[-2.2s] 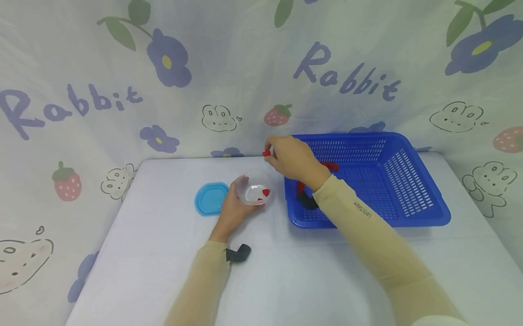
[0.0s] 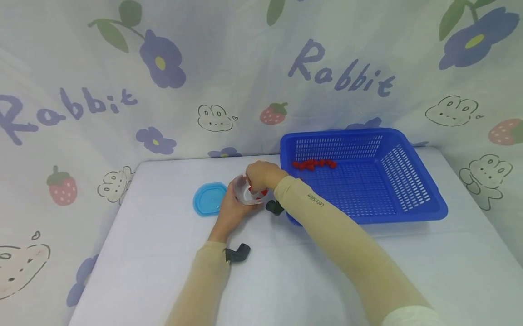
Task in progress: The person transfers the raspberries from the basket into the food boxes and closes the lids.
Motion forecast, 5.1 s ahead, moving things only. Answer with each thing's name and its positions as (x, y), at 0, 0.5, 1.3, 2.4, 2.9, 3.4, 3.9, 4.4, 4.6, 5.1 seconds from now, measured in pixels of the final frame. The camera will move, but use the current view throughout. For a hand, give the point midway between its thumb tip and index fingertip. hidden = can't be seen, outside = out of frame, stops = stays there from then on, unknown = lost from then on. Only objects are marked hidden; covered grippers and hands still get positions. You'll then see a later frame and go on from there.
right hand: (243, 189) (239, 186) (245, 164) (278, 152) (285, 155) (289, 162) (292, 168) (291, 168) (291, 166) (289, 163)

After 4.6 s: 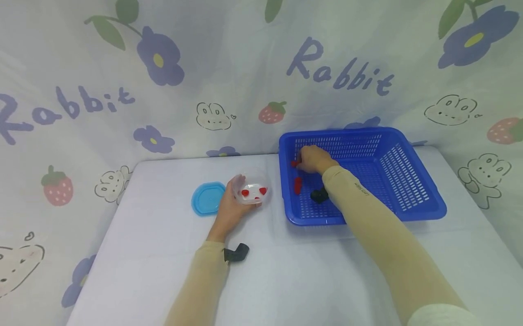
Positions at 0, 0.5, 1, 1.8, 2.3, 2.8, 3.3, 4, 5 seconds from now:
red raspberry: hidden (297, 158) (292, 150) (288, 139) (276, 142) (263, 146) (250, 154) (242, 171) hidden
right hand: (290, 165) (288, 162) (281, 154) (278, 142) (266, 144) (252, 148) (239, 157) (233, 176) (243, 193)

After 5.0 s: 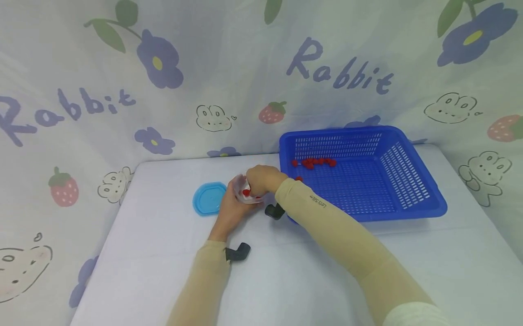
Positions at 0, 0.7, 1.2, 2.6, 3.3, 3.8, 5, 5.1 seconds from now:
right hand: (244, 193) (240, 191) (235, 178) (290, 155) (300, 162) (302, 167) (305, 171) (306, 171)

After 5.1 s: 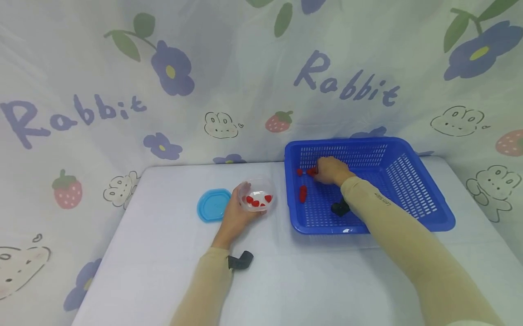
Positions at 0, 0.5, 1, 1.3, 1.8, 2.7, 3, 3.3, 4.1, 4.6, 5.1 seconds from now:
red raspberry: hidden hidden (315, 166) (311, 167) (309, 162) (302, 157) (295, 156) (291, 157) (271, 159) (258, 163) (252, 166)
right hand: (310, 178) (309, 180) (307, 174) (306, 169) (302, 163) (295, 159) (288, 158) (283, 159) (262, 162) (249, 166) (243, 168)

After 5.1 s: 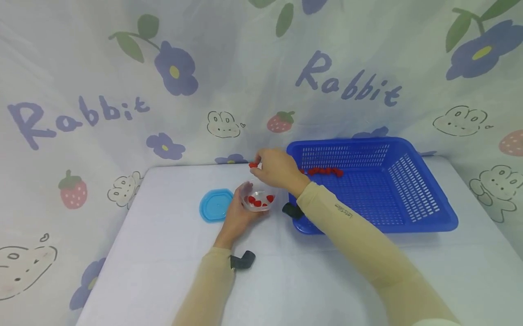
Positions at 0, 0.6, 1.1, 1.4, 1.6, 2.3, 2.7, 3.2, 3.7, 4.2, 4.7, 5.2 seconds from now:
red raspberry: (253, 166) (249, 171) (249, 179) (250, 183) (251, 185) (253, 188) (263, 192) stops
right hand: (245, 168) (241, 175) (241, 182) (243, 185) (245, 187) (247, 190) (242, 185) (238, 173) (246, 164) (260, 159) (274, 158) (287, 154)

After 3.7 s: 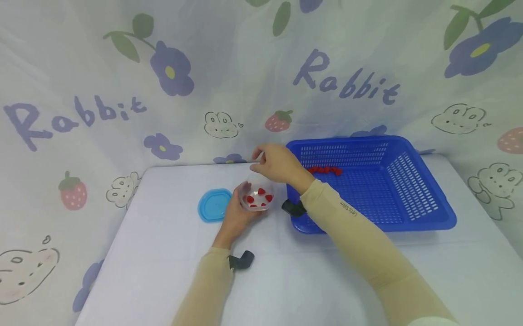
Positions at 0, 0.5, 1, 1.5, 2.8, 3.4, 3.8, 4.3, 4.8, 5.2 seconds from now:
right hand: (244, 164) (258, 159) (273, 157) (285, 153) (291, 173) (296, 178) (297, 179) (294, 179) stops

